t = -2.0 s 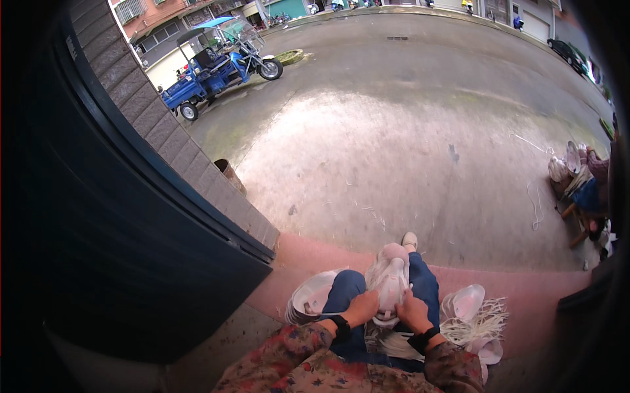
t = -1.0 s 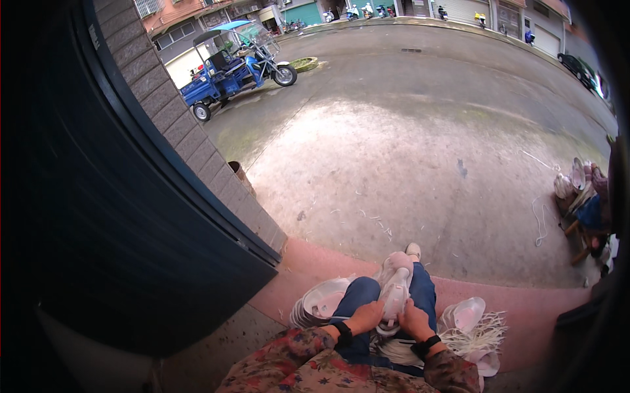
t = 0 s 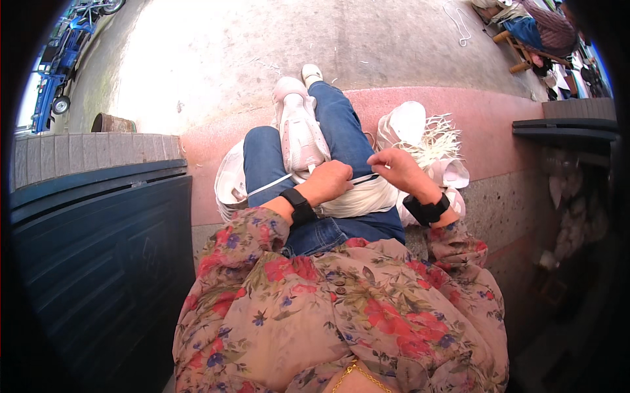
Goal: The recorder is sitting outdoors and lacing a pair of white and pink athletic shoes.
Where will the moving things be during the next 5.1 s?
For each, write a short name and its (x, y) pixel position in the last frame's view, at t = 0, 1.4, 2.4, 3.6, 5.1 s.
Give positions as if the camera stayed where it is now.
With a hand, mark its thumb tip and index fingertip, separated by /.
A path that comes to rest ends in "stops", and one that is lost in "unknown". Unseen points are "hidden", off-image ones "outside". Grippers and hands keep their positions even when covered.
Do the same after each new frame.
white shoelace: (362, 179) hidden (300, 120) (296, 116) (304, 114)
left hand: (350, 184)/(347, 179) (262, 145)/(266, 146) (296, 123)/(286, 124) (295, 122)/(285, 123) (47, 241)/(49, 248)
right hand: (376, 166)/(371, 162) (322, 148)/(322, 158) (310, 117)/(312, 119) (305, 119)/(308, 120) (561, 131)/(561, 132)

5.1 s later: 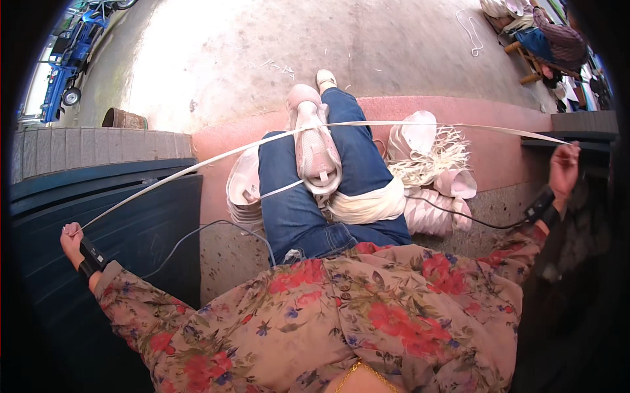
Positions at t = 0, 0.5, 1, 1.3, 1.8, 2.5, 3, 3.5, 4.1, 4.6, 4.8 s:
white shoelace: (311, 127) (319, 124) (323, 122) (318, 122) (315, 126) stops
left hand: (66, 224)/(67, 230) (280, 138)/(279, 132) (322, 125)/(326, 130) (319, 126)/(320, 129) (300, 140)/(301, 138) (300, 135)/(297, 137) (305, 129)/(300, 131) (306, 138)/(300, 134) (305, 136)/(303, 133) (307, 149)/(309, 138) (331, 161)/(335, 153)
right hand: (576, 148)/(577, 149) (367, 134)/(363, 131) (337, 126)/(335, 128) (332, 127)/(331, 126) (327, 131)/(336, 126) (334, 133)/(335, 129) (332, 132)/(329, 129) (325, 142)/(321, 137) (311, 136)/(316, 135) (326, 161)/(327, 157) (346, 149)/(348, 150)

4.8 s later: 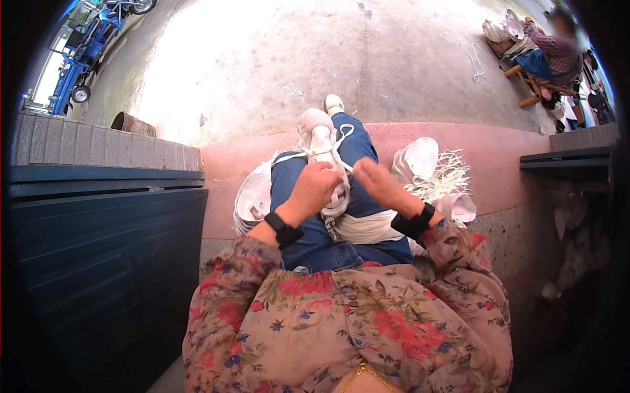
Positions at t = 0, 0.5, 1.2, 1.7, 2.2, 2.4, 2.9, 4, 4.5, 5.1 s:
white shoelace: (327, 152) (327, 152) (331, 147) (375, 122) (391, 123) (391, 122) (378, 111) (360, 141) (351, 138) (354, 140)
left hand: (341, 185)/(345, 178) (321, 164)/(322, 164) (315, 150)/(311, 145) (316, 140)/(318, 132) (333, 144)/(337, 133) (333, 141)/(335, 132) (341, 131)/(341, 123) (307, 151)/(305, 152) (320, 137)/(314, 139) (320, 164)/(316, 156)
right hand: (355, 175)/(357, 175) (340, 159)/(331, 157) (346, 149)/(336, 148) unknown

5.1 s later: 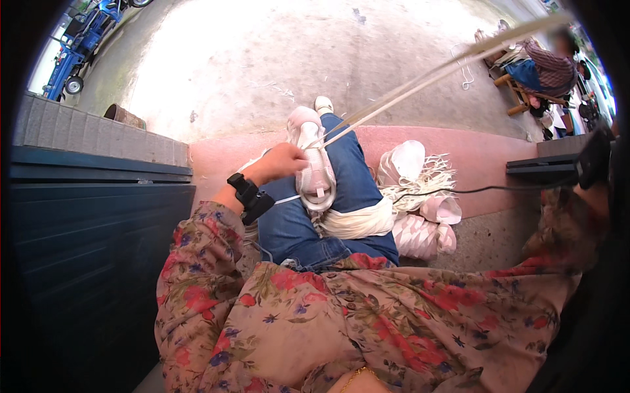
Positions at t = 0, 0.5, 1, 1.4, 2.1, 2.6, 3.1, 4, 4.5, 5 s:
white shoelace: (343, 133) (327, 138) (309, 154) (309, 152) (312, 151) (311, 153) (320, 152) (323, 141) (335, 145) (321, 154)
left hand: (307, 159)/(304, 152) (92, 150)/(91, 159) (281, 159)/(284, 159) (291, 165)/(290, 165) (296, 158)/(293, 159) (298, 166)/(293, 165) (312, 153)/(308, 149) (334, 134)/(330, 128) (294, 146)/(294, 136) (295, 152)/(298, 134)

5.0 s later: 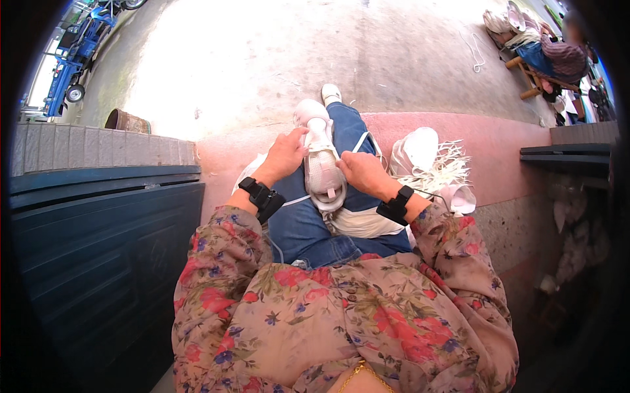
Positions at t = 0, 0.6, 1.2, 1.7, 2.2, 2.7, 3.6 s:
white shoelace: (331, 150) (310, 149) (315, 150) (322, 152) stops
left hand: (304, 149)/(305, 130) (296, 151)/(293, 136) (309, 151)/(308, 140) (252, 123)/(261, 124) (239, 141)/(246, 142) (301, 170)/(302, 169) (306, 162)/(298, 160)
right hand: (338, 164)/(347, 166) (317, 159)/(318, 159) unknown

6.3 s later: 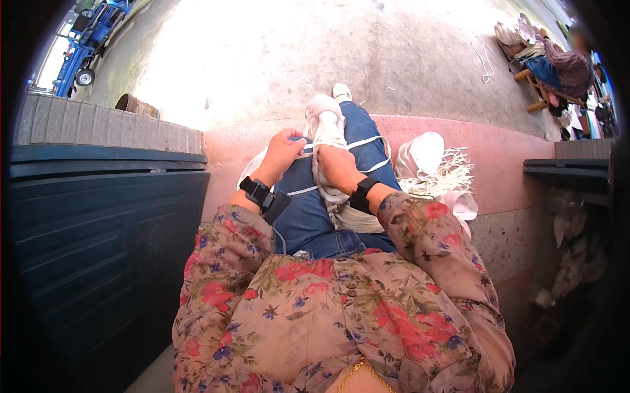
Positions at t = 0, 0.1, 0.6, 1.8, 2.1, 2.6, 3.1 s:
white shoelace: (317, 146) (316, 148) (356, 146) (332, 149) stops
left hand: (304, 143)/(303, 137) (306, 143)/(305, 138) (318, 135)/(318, 129) (268, 140)/(272, 137) (328, 154)/(324, 154) (324, 159)/(323, 159) (334, 155)/(333, 159)
right hand: (324, 158)/(324, 158) (325, 161)/(325, 162) (571, 131)/(576, 145) (351, 165)/(357, 167) (358, 161)/(363, 164) (345, 162)/(344, 148) (350, 159)/(343, 140)

